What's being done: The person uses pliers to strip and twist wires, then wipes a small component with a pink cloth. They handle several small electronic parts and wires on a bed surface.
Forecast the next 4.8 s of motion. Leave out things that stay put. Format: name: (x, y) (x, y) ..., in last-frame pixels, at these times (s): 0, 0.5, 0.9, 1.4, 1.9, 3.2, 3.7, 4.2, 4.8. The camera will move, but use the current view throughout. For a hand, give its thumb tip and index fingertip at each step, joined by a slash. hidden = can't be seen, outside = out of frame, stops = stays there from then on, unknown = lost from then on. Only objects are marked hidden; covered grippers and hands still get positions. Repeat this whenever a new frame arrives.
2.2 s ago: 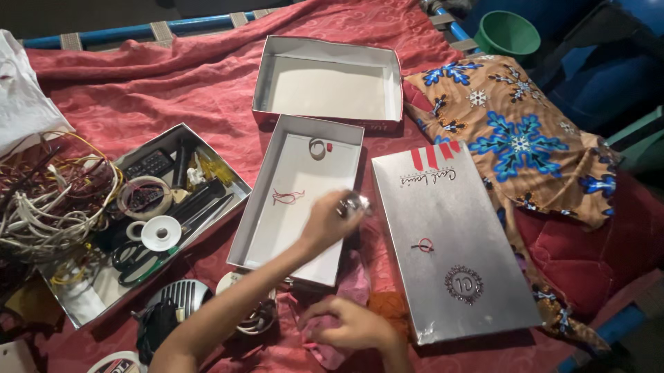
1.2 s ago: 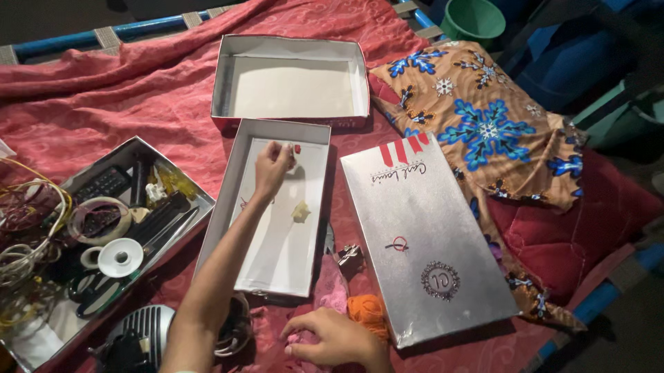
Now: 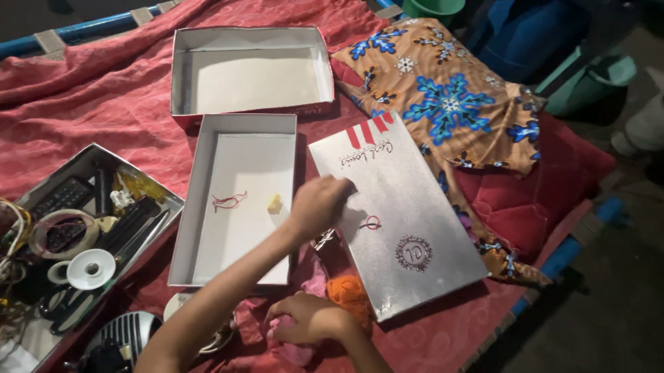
round pale yellow component: (275, 204) (275, 204) (275, 204) (276, 205) (277, 206) (257, 263) (255, 274) (258, 264) (261, 269)
pink cloth: (299, 313) (296, 325) (297, 325) (301, 319) (293, 309) (262, 315) (259, 315) (256, 321) (257, 323)
left hand: (348, 201)/(351, 191) (385, 247)/(408, 218) (382, 222)/(386, 207) (301, 181)/(296, 163) (276, 217)/(277, 197) (239, 264)/(254, 258) (241, 267)/(255, 267) (245, 268)/(259, 260) (249, 265)/(267, 262)
right hand: (275, 338)/(271, 328) (280, 336)/(273, 323) (279, 333)/(273, 316) (280, 333)/(275, 323) (296, 282)/(298, 270) (277, 283)/(268, 271) (269, 286)/(257, 274) (261, 285)/(253, 274) (260, 285)/(261, 264)

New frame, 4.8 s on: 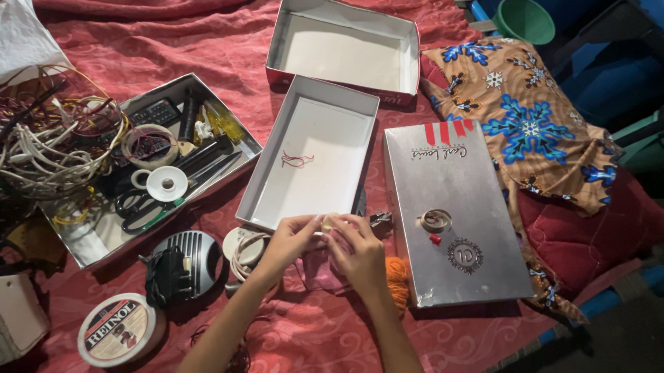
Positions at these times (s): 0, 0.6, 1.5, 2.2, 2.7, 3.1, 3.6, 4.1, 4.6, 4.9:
round pale yellow component: (327, 224) (344, 228) (333, 225) (329, 225) (333, 227) (332, 231) (327, 222) (333, 223) (323, 216) (317, 216)
pink cloth: (322, 267) (336, 268) (334, 261) (331, 265) (342, 259) (338, 262) (343, 261) (338, 262) (324, 262) (322, 262)
left hand: (318, 217)/(331, 220) (325, 226)/(335, 217) (330, 230)/(327, 223) (324, 227)/(320, 221) (337, 244)/(330, 200) (337, 241)/(330, 203) (331, 237)/(320, 193) (324, 235)/(331, 209) (318, 232)/(318, 201) (315, 226)/(314, 200)
right hand: (330, 236)/(336, 217) (358, 228)/(351, 219) (341, 230)/(343, 214) (334, 243)/(332, 227) (356, 230)/(355, 218) (344, 245)/(344, 226) (354, 239)/(360, 229) (349, 236)/(353, 224) (329, 240)/(330, 221) (326, 242)/(324, 228)

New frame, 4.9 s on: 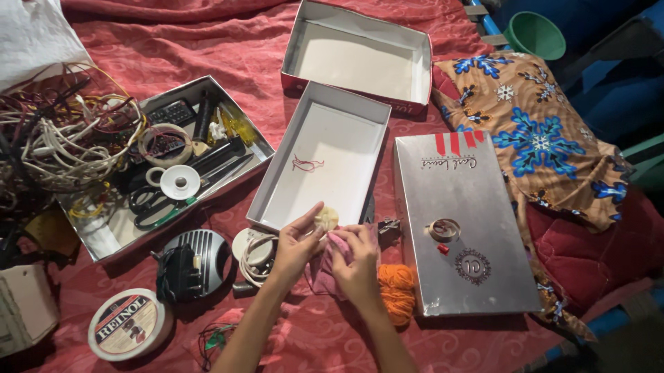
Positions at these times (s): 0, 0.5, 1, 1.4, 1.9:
pink cloth: (330, 265) (328, 266) (331, 268) (355, 260) (332, 266)
right hand: (334, 245)/(333, 231) (332, 249)/(331, 230) (338, 240)/(346, 232) (380, 226)/(387, 223) (344, 244)/(341, 228)

